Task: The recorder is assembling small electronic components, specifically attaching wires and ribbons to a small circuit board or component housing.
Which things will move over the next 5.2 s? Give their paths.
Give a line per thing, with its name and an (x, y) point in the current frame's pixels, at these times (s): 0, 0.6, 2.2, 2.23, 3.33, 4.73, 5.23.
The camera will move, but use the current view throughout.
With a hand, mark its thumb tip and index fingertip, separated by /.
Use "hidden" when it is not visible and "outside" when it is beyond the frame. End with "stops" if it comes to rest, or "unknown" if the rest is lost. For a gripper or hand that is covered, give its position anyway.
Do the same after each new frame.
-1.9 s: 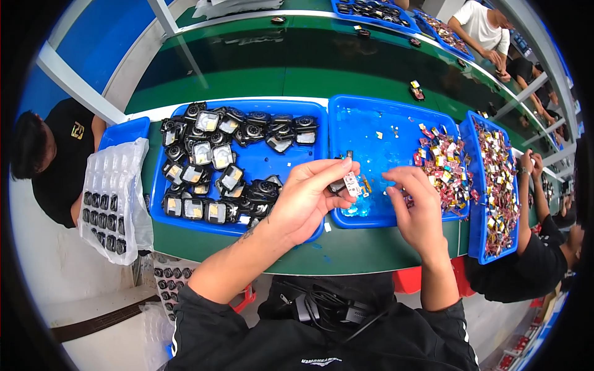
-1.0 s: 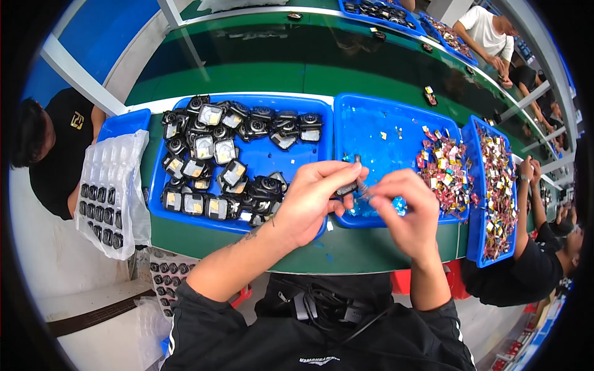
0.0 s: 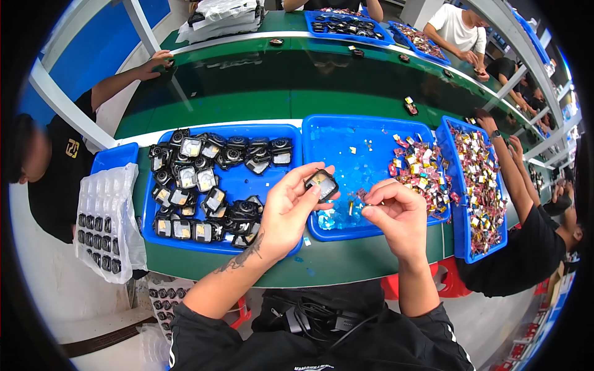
black component housing: (322, 185) (332, 191) (342, 196) (343, 196) (347, 186) (350, 194) (346, 194)
small red circuit board with battery and wires: (362, 198) (351, 211) (341, 218) (342, 218) (347, 211) (362, 204) (336, 199)
left hand: (317, 183)/(322, 164) (328, 195)/(333, 177) (339, 213)/(348, 182) (339, 213)/(348, 182) (325, 187)/(332, 169) (342, 216)/(350, 204) (340, 213)/(331, 170)
right hand: (363, 209)/(369, 199) (355, 215)/(361, 208) (350, 204)/(351, 203) (350, 204)/(351, 204) (357, 221)/(361, 204) (355, 210)/(373, 198) (350, 209)/(364, 184)

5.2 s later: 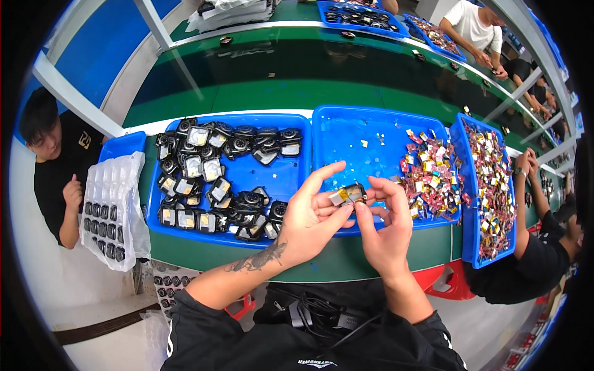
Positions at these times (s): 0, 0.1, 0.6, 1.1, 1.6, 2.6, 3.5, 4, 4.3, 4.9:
black component housing: (353, 193) (334, 193) (368, 78) (403, 93) stops
small red circuit board with battery and wires: (342, 198) (322, 198) (358, 75) (396, 87) stops
black component housing: hidden hidden (258, 202) (290, 140) (334, 159) (324, 168) (348, 190) (333, 180) (345, 186) (340, 185)
small red circuit board with battery and wires: hidden hidden hidden hidden (416, 138) (439, 171) (370, 202) (369, 190) (369, 205) (366, 205)
left hand: (347, 209)/(340, 163) (346, 204)/(338, 164) (257, 213)/(255, 191) (297, 140)/(300, 138) (324, 154)/(339, 152) (334, 173)/(341, 157) (367, 221)/(366, 212) (360, 201)/(358, 195) (365, 219)/(365, 205) (358, 213)/(356, 204)
right hand: (358, 205)/(373, 180) (355, 204)/(366, 176) (358, 91)/(370, 77) (414, 123)/(411, 120) (422, 140)/(428, 136) (449, 177)/(447, 173) (385, 192)/(383, 180) (378, 204)/(379, 194) (376, 209)/(376, 201) (376, 199)/(369, 204)

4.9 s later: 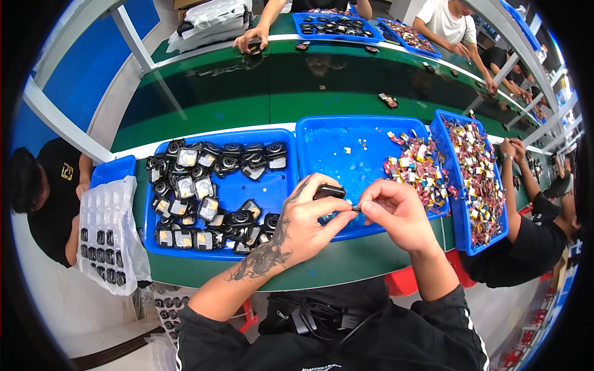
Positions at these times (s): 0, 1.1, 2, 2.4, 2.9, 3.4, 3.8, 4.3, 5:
black component housing: (329, 192) (329, 186) (359, 188) (364, 189) (363, 192) (368, 185) (365, 194) (363, 201) (365, 196)
small red circuit board with battery and wires: (356, 209) (352, 219) (367, 214) (369, 210) (367, 212) (373, 209) (372, 214) (371, 215) (372, 209)
left hand: (349, 217)/(347, 208) (332, 205)/(333, 168) (342, 208)/(346, 177) unknown
right hand: (365, 202)/(359, 208) (355, 205)/(350, 200) (360, 205)/(357, 194) (359, 203)/(360, 197) (357, 206)/(367, 203) (365, 203)/(381, 187) (364, 212)/(365, 207) (363, 217)/(373, 203) (360, 212)/(378, 194)

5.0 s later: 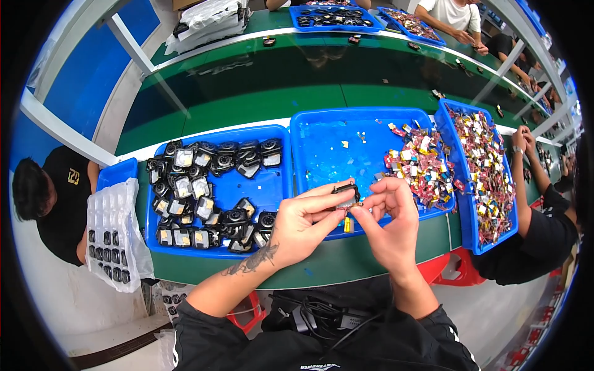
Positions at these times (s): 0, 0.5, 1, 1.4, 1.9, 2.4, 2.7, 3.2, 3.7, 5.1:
black component housing: (346, 195) (313, 190) (340, 95) (358, 94) stops
small red circuit board with battery and wires: (353, 210) (317, 202) (336, 95) (363, 96) stops
black component housing: hidden hidden hidden (308, 175) (307, 181) (305, 174) (324, 197) (326, 194) (332, 217) (325, 189)
small red circuit board with battery and wires: hidden hidden hidden hidden (406, 175) (423, 160) (377, 193) (355, 218) (353, 214) (362, 201)
left hand: (341, 214)/(351, 190) (332, 196)/(321, 151) (253, 202)/(246, 194) (307, 176)/(309, 159) (315, 179)/(311, 169) (316, 180)/(311, 155) (343, 215)/(356, 198) (352, 224)/(350, 212) (349, 225)/(343, 215) (333, 197)/(337, 170)
right hand: (355, 209)/(373, 190) (346, 187)/(350, 160) (348, 92)/(351, 84) (380, 173)/(380, 164) (403, 178)/(404, 170) (419, 158)/(423, 151) (388, 186)/(381, 178) (364, 198)/(365, 187) (356, 207)/(354, 214) (363, 182)/(358, 183)

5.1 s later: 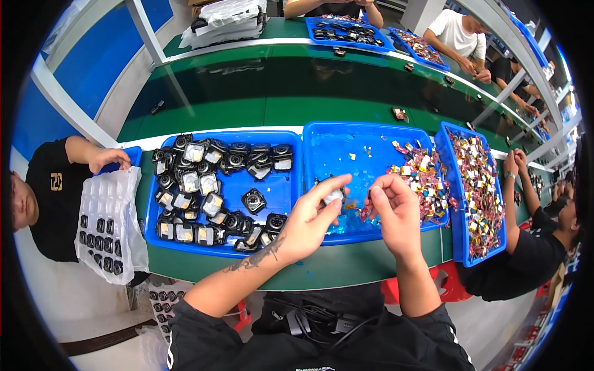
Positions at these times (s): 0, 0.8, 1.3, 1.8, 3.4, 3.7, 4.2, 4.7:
black component housing: (333, 197) (351, 192) (353, 193) (350, 188) (349, 196) (351, 201) (347, 190) (344, 113)
small red circuit board with battery and wires: (368, 210) (350, 219) (349, 219) (350, 216) (360, 211) (356, 210) (343, 205) (337, 112)
left hand: (341, 204)/(346, 180) (345, 208)/(353, 182) (347, 212)/(357, 186) (340, 198)/(347, 175) (348, 220)/(358, 201) (347, 220)/(359, 193) (339, 202)/(334, 180) (262, 212)/(252, 184)
right hand: (370, 192)/(364, 193) (358, 205)/(360, 199) (356, 205)/(360, 201) (357, 215)/(376, 195) (359, 216)/(374, 200) (357, 212)/(374, 198) (350, 198)/(359, 175) (341, 118)/(352, 109)

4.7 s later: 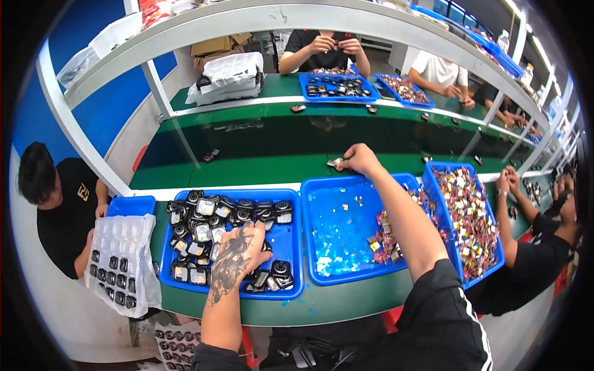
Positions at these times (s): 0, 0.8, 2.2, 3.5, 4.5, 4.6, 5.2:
black component housing: (340, 164) (361, 156) stops
small red circuit board with battery and wires: (332, 164) (343, 187) hidden hidden hidden hidden hidden
red plastic stool: (394, 318) (394, 318) hidden (403, 296) (400, 369) outside outside
left hand: (269, 257)/(259, 233) (316, 271)/(314, 259) (383, 360)/(385, 341) (281, 306)/(287, 291) (337, 342)/(343, 331) (339, 342)/(345, 332) (352, 331)/(355, 331)
right hand: (337, 169)/(347, 159) (338, 334)/(342, 329) unknown

